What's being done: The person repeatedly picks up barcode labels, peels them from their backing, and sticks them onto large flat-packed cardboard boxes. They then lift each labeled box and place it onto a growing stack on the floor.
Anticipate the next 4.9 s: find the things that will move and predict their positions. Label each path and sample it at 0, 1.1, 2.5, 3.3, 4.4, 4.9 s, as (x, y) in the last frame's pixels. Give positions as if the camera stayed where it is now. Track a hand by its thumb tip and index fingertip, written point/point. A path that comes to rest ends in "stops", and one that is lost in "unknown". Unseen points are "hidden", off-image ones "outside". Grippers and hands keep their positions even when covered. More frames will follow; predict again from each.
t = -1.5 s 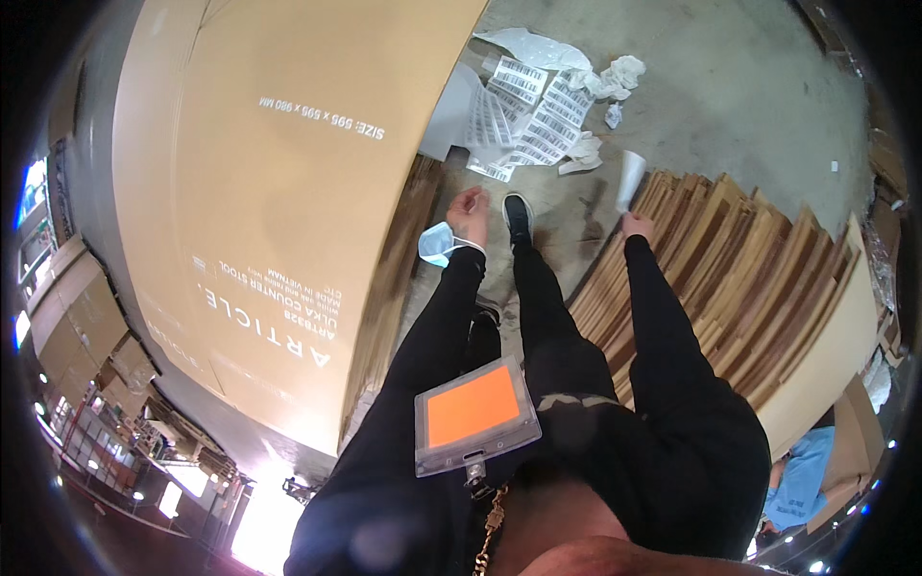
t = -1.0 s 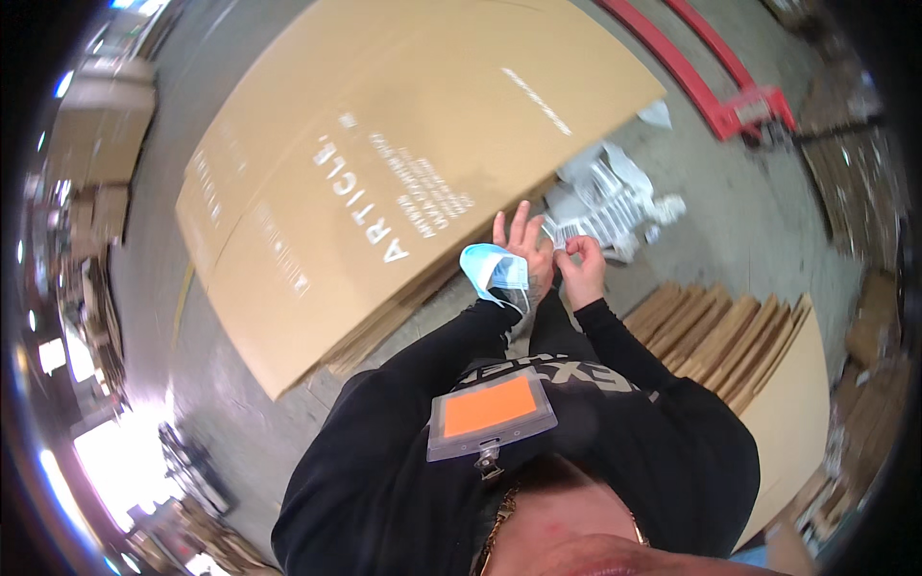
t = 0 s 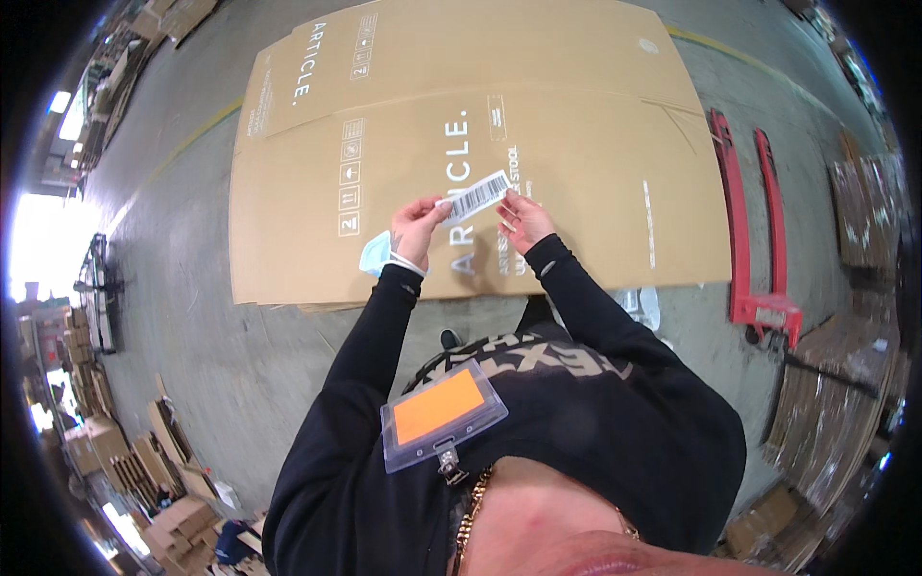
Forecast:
flat cardboard box printed ARTICLE: (468, 151) (468, 151) (468, 151) (469, 151) (411, 200) (339, 536)
white barcode label: (477, 196) (494, 129) (489, 135) (489, 127) stops
left hand: (448, 206)/(444, 201) (484, 153)/(492, 151) (479, 170)/(495, 164) (459, 346)/(469, 346) (359, 327)/(343, 319) outside
right hand: (511, 190)/(506, 193) (496, 112)/(503, 112) (480, 137)/(475, 106) (612, 291)/(608, 306) (633, 264)/(616, 259) (431, 326)/(410, 326)

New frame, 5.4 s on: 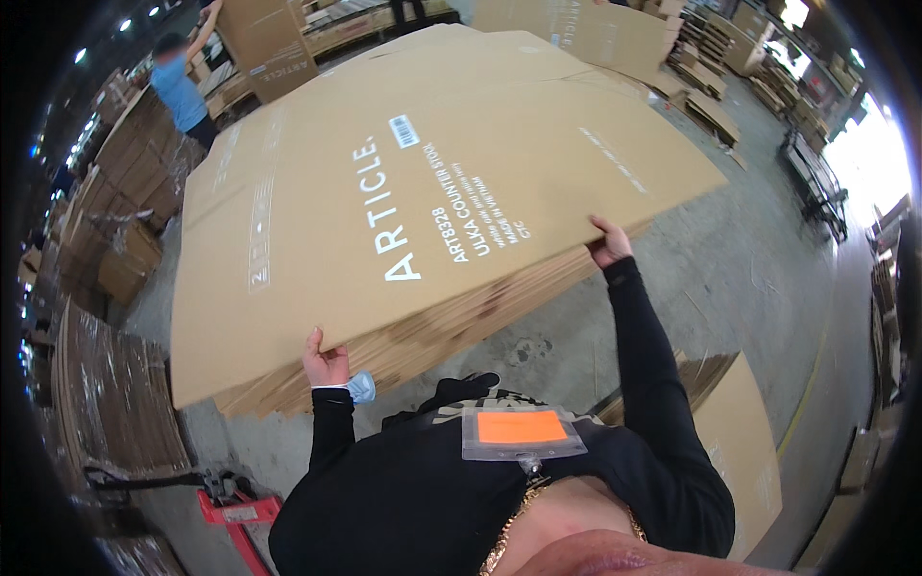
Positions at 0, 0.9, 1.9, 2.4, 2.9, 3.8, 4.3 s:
flat cardboard box printed ARTICLE: (403, 173) (220, 352) stops
white barcode label: hidden hidden hidden hidden hidden (434, 526) (373, 459)
left hand: (310, 330)/(311, 320) (540, 326)/(534, 327) (510, 567)/(508, 556) (445, 534)/(447, 529) (441, 534)/(442, 528) (437, 535)/(438, 525) (447, 531)/(454, 526)
right hand: (590, 215)/(587, 207) (590, 443)/(588, 448) (437, 524)/(433, 517) (433, 518)/(432, 517) (437, 529)/(434, 526) (433, 526)/(433, 523) (376, 453)/(375, 443)

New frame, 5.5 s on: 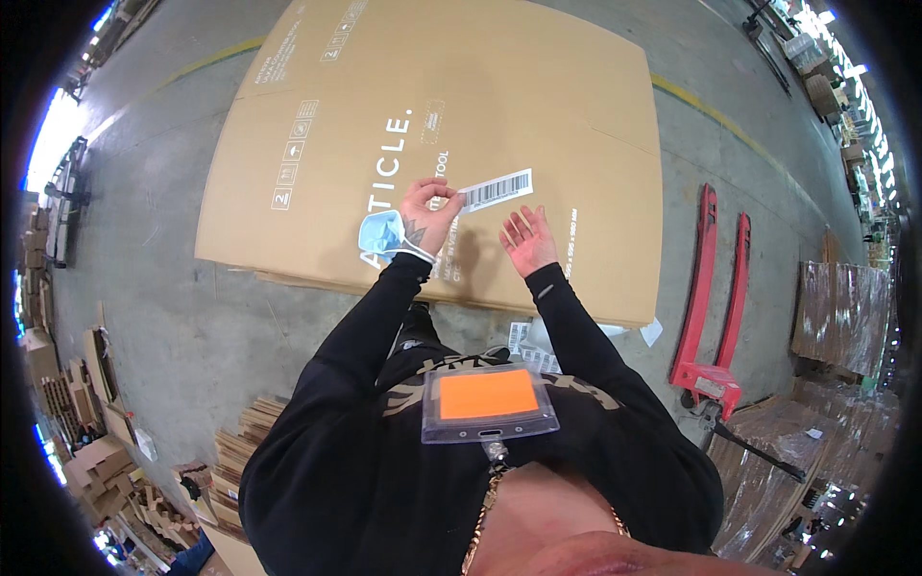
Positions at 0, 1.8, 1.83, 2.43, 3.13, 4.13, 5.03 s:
white barcode label: (497, 189) (441, 127) (434, 132) (438, 127) (438, 128) (438, 122) (434, 117)
left hand: (461, 198)/(454, 197) (427, 148)/(430, 148) (424, 150)/(428, 150) (425, 149)/(429, 149) (427, 151)/(430, 149) (424, 153)/(432, 152) (502, 263)/(497, 273)
right hand: (540, 208)/(522, 209) (454, 105)/(460, 109) (450, 107)/(456, 111) (448, 104)/(453, 108) (447, 106)/(458, 108) (422, 140)/(426, 107) (532, 338)/(523, 343)

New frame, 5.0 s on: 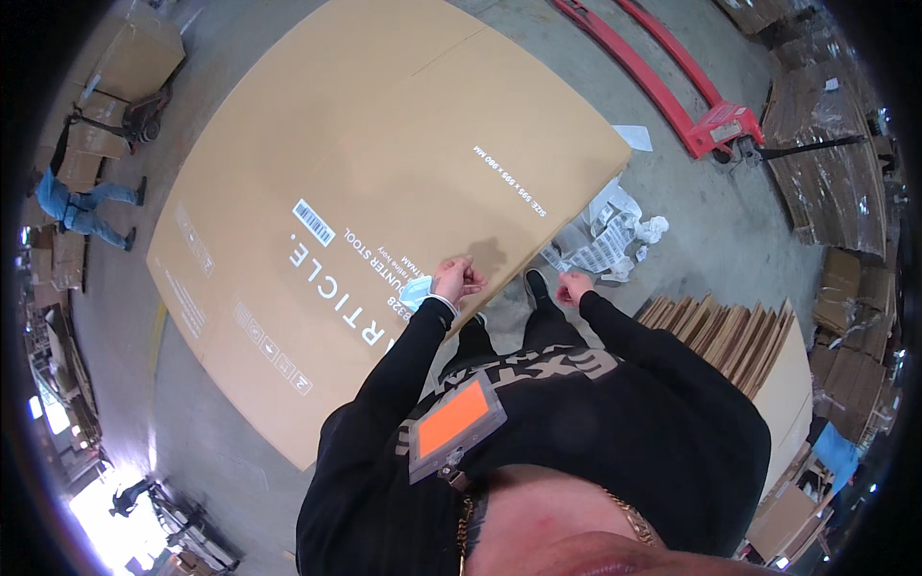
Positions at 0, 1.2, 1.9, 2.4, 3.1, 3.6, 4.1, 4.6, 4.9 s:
flat cardboard box printed ARTICLE: (367, 202) (361, 272) (321, 308) (334, 296) stops
white barcode label: hidden hidden hidden hidden hidden (487, 354) (559, 375) (448, 434) (380, 488)
backing sheet of barcode labels: (583, 230) (583, 230) (583, 230) (583, 230) (472, 321) (479, 323) (473, 330) stops
left hand: (469, 260)/(474, 271) (373, 411)/(383, 403) (374, 412)/(384, 402) (455, 388)/(459, 389) (471, 337)/(471, 340) (481, 344)/(481, 348) (478, 376)/(473, 369) (445, 460)/(438, 452) (366, 494)/(362, 495)
right hand: (555, 270)/(553, 279) (526, 221)/(522, 228) (504, 195)/(509, 196) (492, 362)/(492, 363) (483, 348)/(485, 345) (485, 349)/(487, 347) (569, 395)/(565, 400) (456, 436)/(466, 431) (377, 475)/(385, 470)

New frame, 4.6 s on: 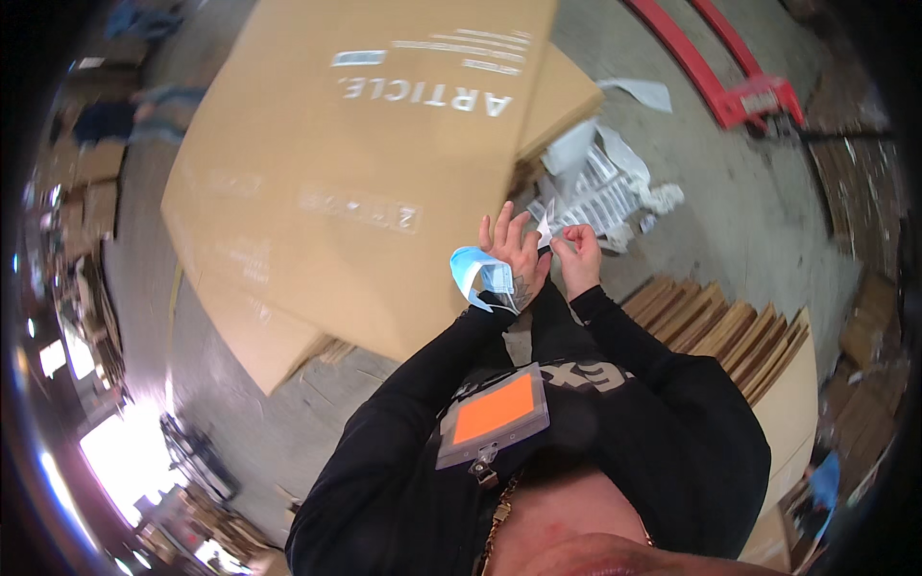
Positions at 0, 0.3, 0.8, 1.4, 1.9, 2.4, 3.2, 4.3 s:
flat cardboard box printed ARTICLE: (360, 158) (360, 158) (353, 116) (376, 151) (373, 138) stops
white barcode label: (549, 226) (447, 286) (273, 354) (269, 360) (274, 354) (236, 337) (187, 326) (193, 316)
left hand: (545, 257)/(538, 239) (424, 293)/(418, 292) (256, 367)/(261, 366) (252, 375)/(259, 368) (260, 383)/(266, 375) (248, 367)/(254, 355) (214, 336)/(210, 335) (217, 328)/(215, 326)
right hand: (556, 240)/(568, 237) (447, 264)/(460, 255) (473, 265)/(498, 264) (520, 254)/(544, 246) (315, 293)/(321, 299) (225, 319)/(225, 315) (170, 327)/(170, 324) (177, 313)/(177, 309)

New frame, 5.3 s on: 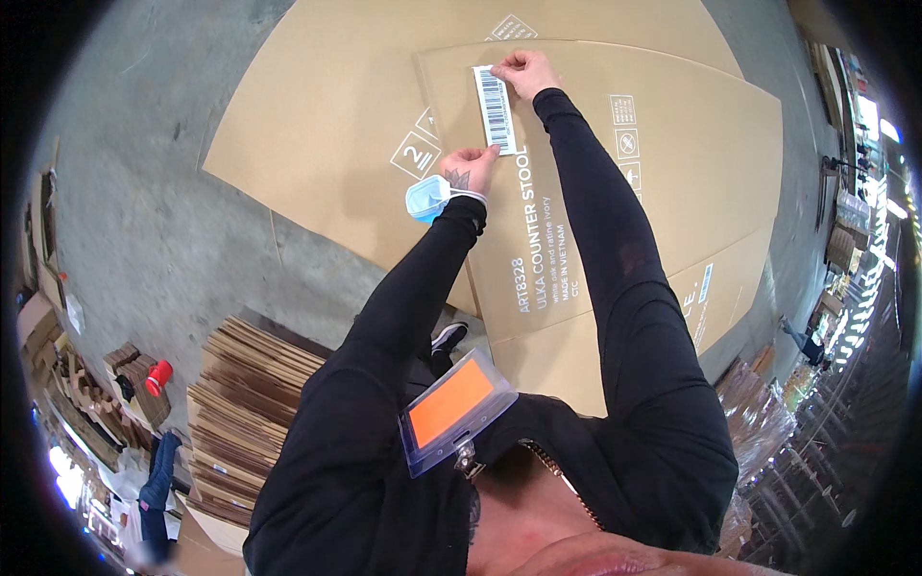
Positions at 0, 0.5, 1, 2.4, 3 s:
left hand: (496, 146)/(486, 156) (494, 143)/(481, 156) (497, 142)/(483, 157) (508, 161)/(500, 173) (508, 117)/(496, 62)
right hand: (489, 70)/(498, 68) (487, 70)/(498, 67) (487, 71)/(501, 66) (471, 81)/(488, 36) (501, 407)/(506, 387)

